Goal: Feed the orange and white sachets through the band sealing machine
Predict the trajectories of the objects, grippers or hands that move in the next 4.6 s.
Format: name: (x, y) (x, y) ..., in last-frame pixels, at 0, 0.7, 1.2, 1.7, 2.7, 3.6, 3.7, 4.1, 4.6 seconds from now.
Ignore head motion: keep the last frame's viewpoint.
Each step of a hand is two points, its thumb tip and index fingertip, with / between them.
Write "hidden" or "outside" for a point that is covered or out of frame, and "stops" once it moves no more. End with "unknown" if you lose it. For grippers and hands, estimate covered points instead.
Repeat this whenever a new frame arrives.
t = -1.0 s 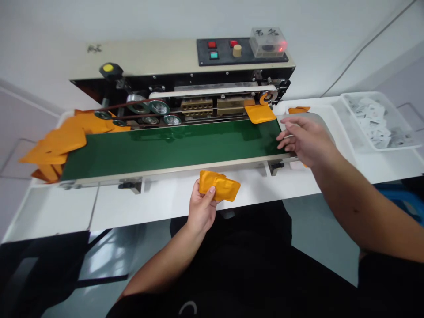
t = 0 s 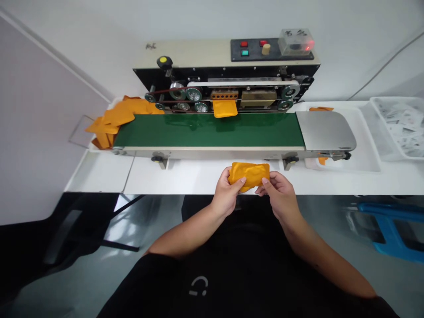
orange sachet: (258, 174) (263, 174) (290, 155) (311, 102) (217, 110) stops
orange sachet: hidden hidden hidden hidden hidden (256, 175) (255, 175) (267, 171) (296, 151)
bunch of orange sachets: (244, 176) (247, 175) (241, 172) (239, 167) (238, 167) (250, 180) (250, 180) (250, 179) (247, 176)
left hand: (247, 177)/(238, 170) (249, 176)/(241, 170) (245, 170)/(237, 166) (241, 166)/(234, 162) (241, 166)/(234, 163) (257, 179)/(247, 173) (257, 180)/(247, 173) (257, 180)/(246, 174) (249, 174)/(240, 171)
right hand: (260, 178)/(261, 179) (260, 181)/(265, 171) (292, 152)/(288, 154) (309, 109)/(314, 114) (293, 146)/(294, 144) (260, 177)/(262, 176) (262, 175)/(265, 177) (276, 168)/(276, 171) (296, 151)/(297, 153)

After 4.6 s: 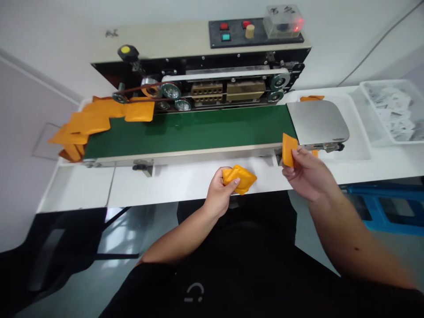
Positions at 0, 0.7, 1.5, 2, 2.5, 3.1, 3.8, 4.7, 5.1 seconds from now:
orange sachet: (290, 150) (294, 95) (257, 98) (257, 98) (257, 98) (257, 98) (257, 98) hidden hidden
orange sachet: hidden hidden hidden (251, 180) (276, 171) (295, 160) (319, 108) (312, 129) (339, 168)
bunch of orange sachets: (240, 179) (234, 174) (235, 175) (243, 184) (237, 188) (232, 186) (230, 178) (227, 176) (239, 181)
left hand: (241, 178)/(232, 173) (236, 172)/(228, 169) (236, 173)/(228, 171) (248, 182)/(241, 178) (243, 186)/(234, 179) (237, 184)/(229, 178) (235, 176)/(226, 172) (232, 174)/(224, 171) (245, 179)/(234, 174)
right hand: (289, 149)/(290, 150) (296, 103)/(299, 104) (293, 141)/(295, 139) (249, 185)/(248, 180) (279, 170)/(278, 168) (291, 169)/(292, 165) (319, 116)/(325, 120) (313, 143)/(321, 141) (340, 160)/(342, 160)

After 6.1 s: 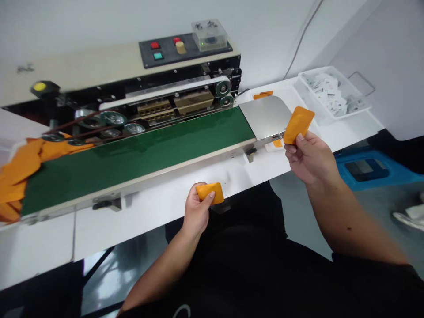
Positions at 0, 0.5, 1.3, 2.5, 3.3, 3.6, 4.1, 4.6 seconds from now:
orange sachet: (299, 125) (256, 107) (236, 99) (37, 160) stops
bunch of orange sachets: (210, 193) (208, 193) (207, 192) (218, 190) (226, 190) (238, 178) (232, 132) (232, 100)
left hand: (214, 191)/(205, 187) (209, 190)/(202, 186) (206, 188)/(199, 185) (217, 192)/(213, 187) (221, 195)/(217, 189) (213, 194)/(212, 189) (205, 192)/(206, 189) (202, 187)/(203, 185)
right hand: (292, 133)/(292, 135) (264, 107)/(268, 115) (243, 102)/(243, 103) (220, 200)/(221, 193) (230, 195)/(231, 193) (245, 180)/(247, 177) (259, 132)/(262, 125) (252, 107)/(250, 100)

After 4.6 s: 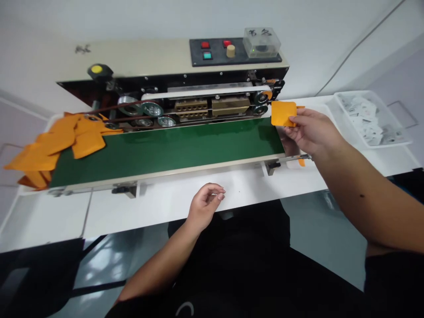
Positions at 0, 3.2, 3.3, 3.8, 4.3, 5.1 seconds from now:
bunch of orange sachets: (284, 113) (125, 136) (125, 136) hidden hidden hidden
bunch of orange sachets: (300, 108) (331, 147) (344, 144) (276, 191) (246, 182) (217, 194)
orange sachet: hidden hidden hidden hidden (255, 196) (295, 124)
left hand: (222, 193)/(221, 191) (241, 199)/(236, 197) (244, 199)/(239, 196) (289, 199)/(277, 179) (250, 186)/(245, 180) (211, 191)/(212, 186)
right hand: (289, 120)/(288, 113) (334, 144)/(343, 138) (351, 140)/(362, 134) (278, 189)/(278, 170) (253, 196)/(253, 187) (294, 129)/(300, 129)

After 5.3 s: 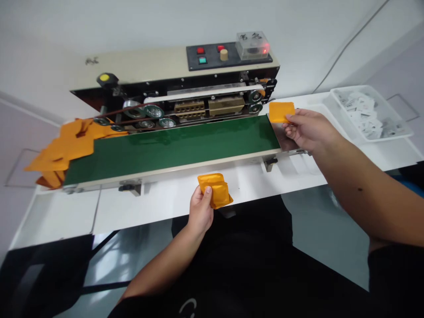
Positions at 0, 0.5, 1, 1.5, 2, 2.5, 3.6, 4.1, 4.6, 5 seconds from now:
bunch of orange sachets: (215, 190) (214, 189) (215, 190) (228, 194) (228, 195) (230, 194) (218, 190) (216, 187) (216, 188) (229, 197)
orange sachet: (282, 112) (266, 108) (245, 112) (245, 112) (245, 112) (245, 112) (245, 112) hidden hidden hidden
orange sachet: hidden hidden hidden hidden (236, 203) (239, 200) (280, 111) (265, 108) (239, 112) (239, 112)
left hand: (209, 186)/(211, 184) (209, 185)/(212, 184) (210, 186)/(213, 185) (224, 189)/(226, 186) (229, 195)/(227, 191) (227, 194)/(228, 188) (214, 186)/(214, 183) (212, 183)/(213, 181) (212, 184)/(214, 182) (227, 192)/(228, 188)
right hand: (284, 118)/(288, 116) (269, 114)/(272, 113) (269, 123)/(272, 123) (245, 196)/(241, 188) (235, 206)/(240, 196) (240, 198)/(241, 199) (281, 118)/(286, 119) (269, 114)/(272, 114) (279, 132)/(281, 127) (248, 197)/(244, 188)

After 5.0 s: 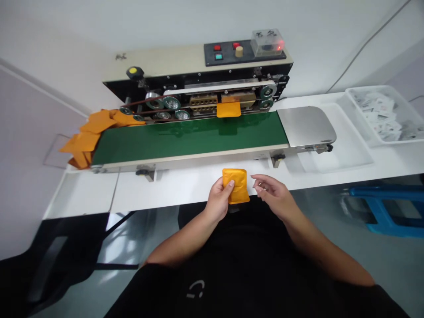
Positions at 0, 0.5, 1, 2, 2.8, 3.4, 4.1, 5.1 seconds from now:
bunch of orange sachets: (235, 185) (246, 198) (241, 201) (237, 192) (233, 187) (228, 186) (234, 183) (244, 179)
orange sachet: hidden (247, 186) (258, 179) (275, 160) (289, 109) (272, 104) (238, 110) (238, 110)
left hand: (234, 180)/(235, 178) (249, 196)/(245, 186) (245, 192)/(241, 187) (242, 182)/(239, 181) (236, 177)/(234, 178) (231, 175)/(230, 177) (235, 176)/(234, 172) (241, 179)/(240, 180)
right hand: (254, 187)/(251, 178) (252, 186)/(252, 189) (263, 177)/(264, 177) (276, 160)/(282, 157) (289, 111)/(293, 106) (276, 106)/(278, 103) (249, 187)/(246, 178) (248, 185)/(251, 189)

